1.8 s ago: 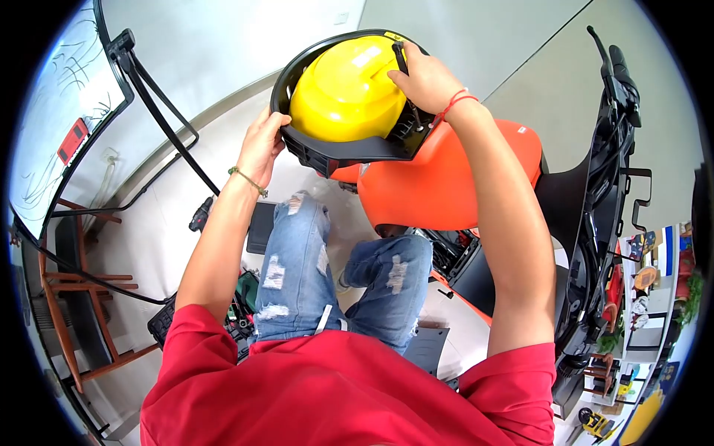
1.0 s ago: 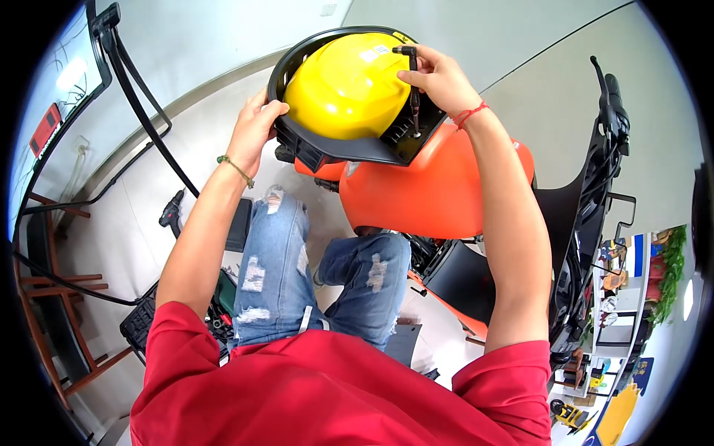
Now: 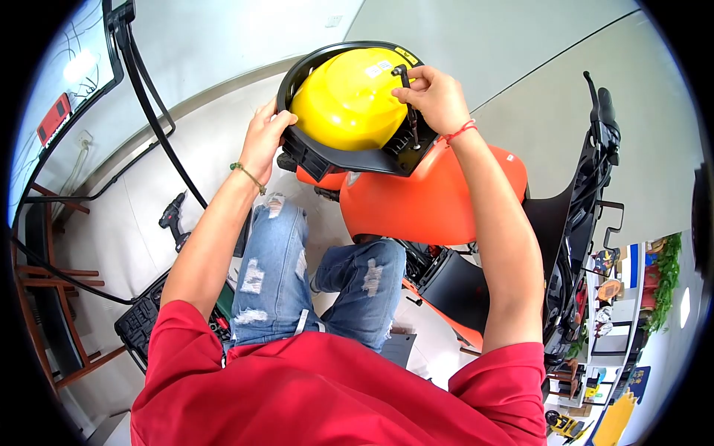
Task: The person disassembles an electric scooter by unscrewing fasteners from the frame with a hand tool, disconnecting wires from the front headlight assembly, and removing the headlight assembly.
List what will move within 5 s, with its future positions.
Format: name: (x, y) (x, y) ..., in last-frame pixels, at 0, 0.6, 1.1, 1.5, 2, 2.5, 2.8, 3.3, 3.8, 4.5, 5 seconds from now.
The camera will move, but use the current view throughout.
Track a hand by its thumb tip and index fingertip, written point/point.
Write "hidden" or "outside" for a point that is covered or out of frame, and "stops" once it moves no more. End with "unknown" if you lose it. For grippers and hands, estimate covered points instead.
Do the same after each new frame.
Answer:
black L-shaped socket wrench: (409, 103) (409, 101) (402, 102) (409, 104) (410, 102) (407, 104) (403, 106) (405, 104) (412, 103) (418, 68) (394, 129)
right hand: (400, 90)/(408, 82) (399, 92)/(404, 85) (389, 95)/(398, 85) (396, 91)/(403, 86) (401, 88)/(403, 84) (399, 92)/(405, 80) (389, 96)/(395, 90) (392, 92)/(395, 83) (400, 92)/(401, 83) (412, 73)/(409, 64) (399, 143)/(402, 136)

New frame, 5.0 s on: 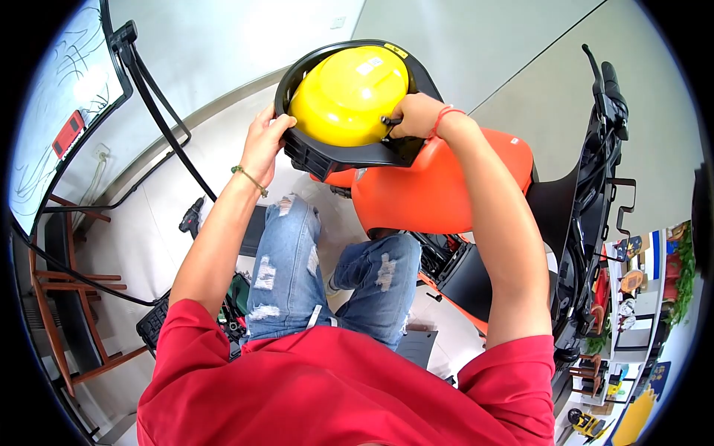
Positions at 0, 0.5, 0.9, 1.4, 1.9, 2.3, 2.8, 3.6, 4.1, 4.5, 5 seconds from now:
black plastic scooter basket: (356, 118) (354, 119) (331, 137) (290, 178) (284, 212) (267, 207) (262, 205) (293, 235) (296, 286) (304, 290) (306, 289)
yellow helmet: (349, 96) (346, 98) (322, 118) (280, 169) (272, 200) (256, 199) (252, 198) (285, 217) (287, 267) (295, 265) (295, 266)
black L-shaped socket wrench: (393, 120) (392, 126) (369, 144) (356, 189) (341, 247) (383, 195) (349, 128) (364, 289) (366, 332) stops
left hand: (293, 119)/(300, 106) (290, 126)/(294, 110) (268, 150)/(268, 132) (240, 220)/(228, 192) (220, 261)/(217, 236) (210, 262)/(209, 240) (212, 264)/(209, 243) (216, 263)/(214, 226) (210, 305)/(208, 286) (320, 326)/(327, 322) (325, 319)/(323, 317)
right hand: (398, 134)/(402, 127) (405, 138)/(402, 129) (388, 150)/(384, 147) (338, 199)/(340, 197) (339, 249)/(341, 240) (365, 187)/(360, 185) (326, 127)/(321, 140) (351, 262)/(351, 271) (344, 316)/(346, 324) stops

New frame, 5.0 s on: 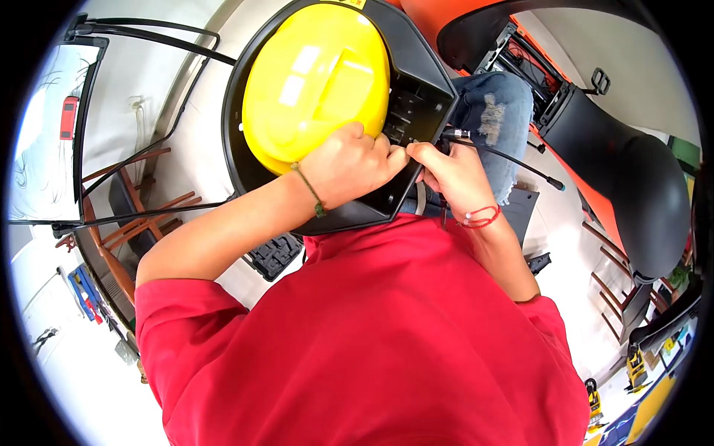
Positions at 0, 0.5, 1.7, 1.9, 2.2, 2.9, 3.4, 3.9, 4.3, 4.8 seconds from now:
black plastic scooter basket: (340, 116) (339, 117) (330, 119) (330, 118) (326, 120) (328, 113) (326, 111) (326, 113) (331, 114) (334, 113)
left hand: (381, 161)/(377, 158) (385, 158)/(380, 155) (372, 162)/(375, 157) (375, 161)/(376, 157) (376, 164)/(375, 161) (373, 166)/(374, 158) (369, 168)/(368, 160) (375, 166)/(371, 162) (369, 167)/(367, 164) (372, 160)/(366, 160)

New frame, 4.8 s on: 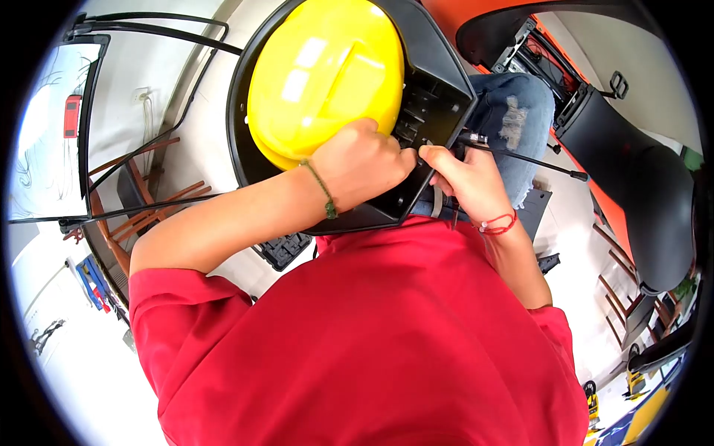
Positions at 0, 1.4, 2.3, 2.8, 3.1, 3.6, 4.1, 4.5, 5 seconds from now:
black plastic scooter basket: (350, 114) (367, 135) (366, 148) (369, 151) (369, 151) (368, 150) (353, 142) (357, 120) (319, 68)
yellow helmet: (326, 76) (350, 101) (357, 116) (358, 118) (358, 118) (355, 117) (340, 110) (347, 91) (309, 28)
black L-shaped socket wrench: (461, 169) (497, 213) (418, 208) (418, 203) (433, 205) (442, 174) (546, 79) (510, 155) (420, 200)
left hand: (390, 164)/(383, 163) (346, 198)/(337, 191) (346, 196)/(335, 192) (349, 200)/(341, 193) (346, 197)/(339, 191) (338, 194)/(330, 189) (313, 180)/(307, 177) (273, 166)/(269, 167) (255, 198)/(268, 206)
right hand: (424, 150)/(436, 166) (480, 219)/(491, 240) (411, 214)/(413, 200) (413, 215)/(414, 198) (426, 207)/(429, 193) (436, 179)/(440, 164) (529, 70)/(526, 76) (448, 128)/(454, 116) (409, 134)/(415, 142)

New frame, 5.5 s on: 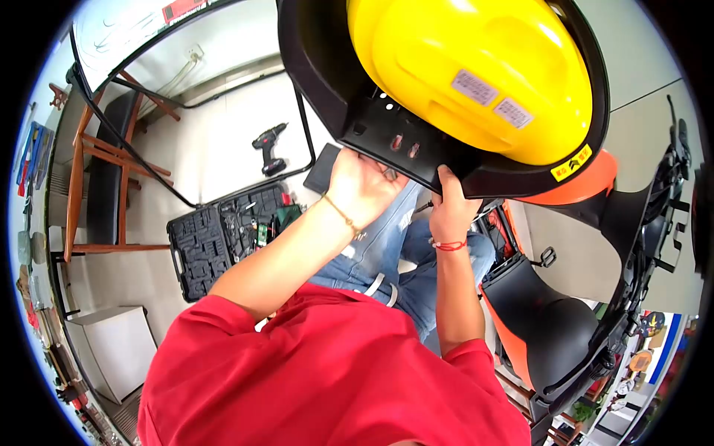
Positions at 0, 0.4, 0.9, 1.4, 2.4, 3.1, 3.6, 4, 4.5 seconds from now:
black plastic scooter basket: (441, 95) (533, 101) (579, 96) (569, 53) (360, 127) (367, 167) (388, 195) stops
yellow helmet: (474, 72) (467, 72) (469, 70) (557, 26) (359, 112) (367, 154) (393, 184) (396, 187) (394, 179)
black L-shaped socket wrench: hidden hidden hidden hidden (424, 201) (438, 163) (437, 216) (452, 223) (475, 234)
left hand: (364, 132)/(391, 128) (379, 87)/(410, 83) (401, 56)/(435, 44) (418, 34)/(459, 27) (322, 166)/(334, 181) (293, 203)/(297, 202) (307, 200)/(307, 199) (303, 207)/(297, 204) (294, 164)/(308, 167)
right hand: (439, 172)/(446, 163) (454, 157)/(466, 144) (477, 136)/(491, 125) (513, 96)/(525, 94) (420, 157)/(423, 155) (417, 177)/(418, 177) (434, 199)/(441, 199) (440, 199)/(444, 199) (447, 234)/(447, 233)

